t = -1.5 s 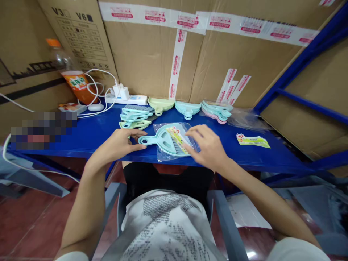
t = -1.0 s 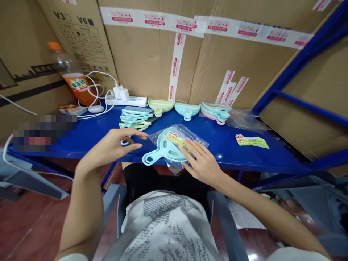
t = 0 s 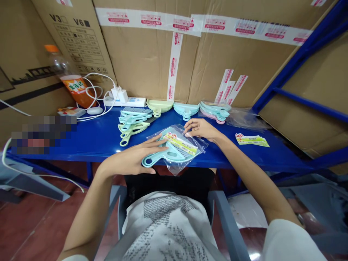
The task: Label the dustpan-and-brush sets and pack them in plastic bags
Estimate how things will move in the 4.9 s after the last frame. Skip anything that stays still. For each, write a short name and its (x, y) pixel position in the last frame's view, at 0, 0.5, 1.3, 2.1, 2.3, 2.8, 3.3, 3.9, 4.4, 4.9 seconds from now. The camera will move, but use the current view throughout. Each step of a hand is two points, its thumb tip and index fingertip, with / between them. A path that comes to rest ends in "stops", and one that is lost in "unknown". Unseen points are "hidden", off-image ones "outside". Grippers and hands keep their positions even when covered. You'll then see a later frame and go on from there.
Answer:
bagged blue dustpan-and-brush set: (175, 148) (175, 148) (172, 146) (186, 146) (204, 120) (213, 104) stops
left hand: (156, 173)/(170, 149) (156, 171)/(170, 149) (145, 160)/(167, 145) (163, 153)/(166, 135) (164, 148)/(168, 137) (165, 148)/(169, 140) stops
right hand: (185, 138)/(186, 129) (184, 142)/(181, 140) (187, 157)/(177, 148) (202, 155)/(192, 149) (225, 129)/(217, 117) (229, 106)/(221, 107) unknown

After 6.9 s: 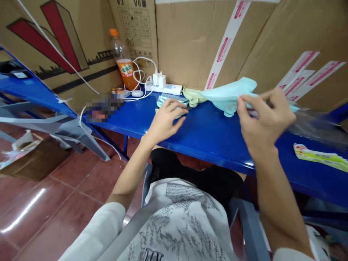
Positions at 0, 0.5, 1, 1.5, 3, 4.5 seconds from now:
light blue dustpan: (231, 92) (212, 125) (214, 123) (224, 121) (204, 123) (214, 129)
light blue hand brush: (171, 100) (175, 102) (174, 100) (208, 120) (202, 123) (209, 126)
left hand: (185, 118)/(189, 116) (170, 109)/(172, 104) (165, 102)/(165, 102) (211, 142)/(226, 137) (201, 136)/(211, 137) (186, 140)/(198, 142)
right hand: (238, 102)/(236, 102) (219, 135)/(220, 135) (212, 149)/(210, 144) (215, 151)/(217, 132) (215, 148)/(209, 143) (225, 117)/(227, 116)

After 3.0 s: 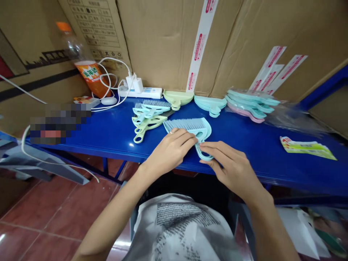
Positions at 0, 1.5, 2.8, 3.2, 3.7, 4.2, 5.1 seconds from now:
light blue dustpan: (190, 130) (196, 132) (195, 138) (189, 128) stops
light blue dustpan: (210, 103) (210, 103) (210, 103) (210, 103) (213, 101) (216, 102) (256, 141)
light blue hand brush: (188, 128) (195, 130) (193, 136) (189, 125) stops
left hand: (189, 143)/(201, 142) (172, 151)/(187, 150) (183, 144)/(194, 145) (180, 145)/(185, 140) (190, 157)/(192, 146) (191, 157)/(191, 144) (192, 160)/(191, 144)
right hand: (207, 156)/(199, 151) (212, 116)/(213, 114) (203, 125)/(195, 124) (219, 116)/(215, 111) (215, 112)/(214, 113) (218, 103)/(224, 104) (245, 163)/(254, 166)

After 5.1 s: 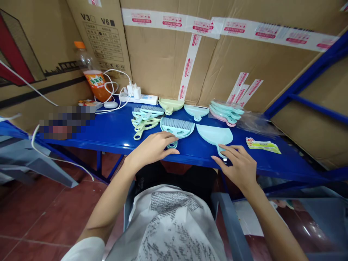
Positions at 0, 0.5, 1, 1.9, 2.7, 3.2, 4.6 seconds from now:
light blue dustpan: (196, 110) (192, 109) (183, 107) (166, 103) (173, 103) stops
light blue hand brush: (148, 112) (148, 112) (148, 112) (148, 112) (150, 112) (150, 109) (210, 130)
left hand: (179, 152)/(179, 141) (180, 152)/(179, 141) (180, 151)/(180, 141) (181, 151)/(180, 141) (146, 122)/(149, 117) (141, 114)/(142, 116) (178, 139)/(182, 138)
right hand: (216, 154)/(222, 156) (194, 121)/(194, 118) unknown

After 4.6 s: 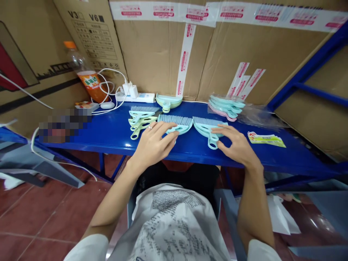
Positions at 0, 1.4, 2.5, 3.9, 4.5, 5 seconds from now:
light blue dustpan: (210, 128) (213, 128) (227, 139) (214, 132) stops
light blue hand brush: (209, 126) (211, 127) (225, 138) (213, 131) (216, 130) (216, 130)
left hand: (174, 136)/(179, 135) (180, 143)/(178, 139) (179, 144)/(184, 141) (170, 139)/(180, 135) (174, 143)/(178, 136) (168, 136)/(173, 133)
right hand: (218, 139)/(211, 135) (215, 137)/(207, 137) (219, 151)/(225, 138) (209, 143)/(205, 134) (253, 139)/(259, 129) (252, 135)/(253, 137)

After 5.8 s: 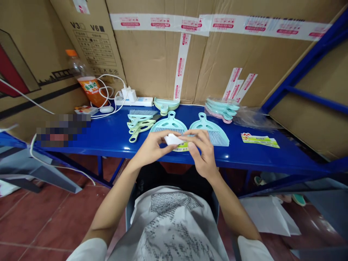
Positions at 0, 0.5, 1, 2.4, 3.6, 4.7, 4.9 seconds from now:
yellow-green paper label: (177, 141) (176, 145) (174, 137) (175, 134) stops
yellow-green paper label: (260, 140) (260, 140) (260, 140) (260, 140) (250, 128) (182, 150) (186, 142)
left hand: (179, 146)/(181, 138) (181, 152)/(179, 151) (164, 134)/(163, 138) (165, 140)/(167, 138) (171, 142)/(176, 137) (177, 152)/(184, 147) (177, 148)/(180, 131)
right hand: (188, 143)/(180, 142) (181, 144)/(189, 134) (191, 136)/(185, 134) (180, 142)/(177, 135) (247, 126)/(248, 123) (191, 144)/(189, 124) (192, 142)/(196, 122)

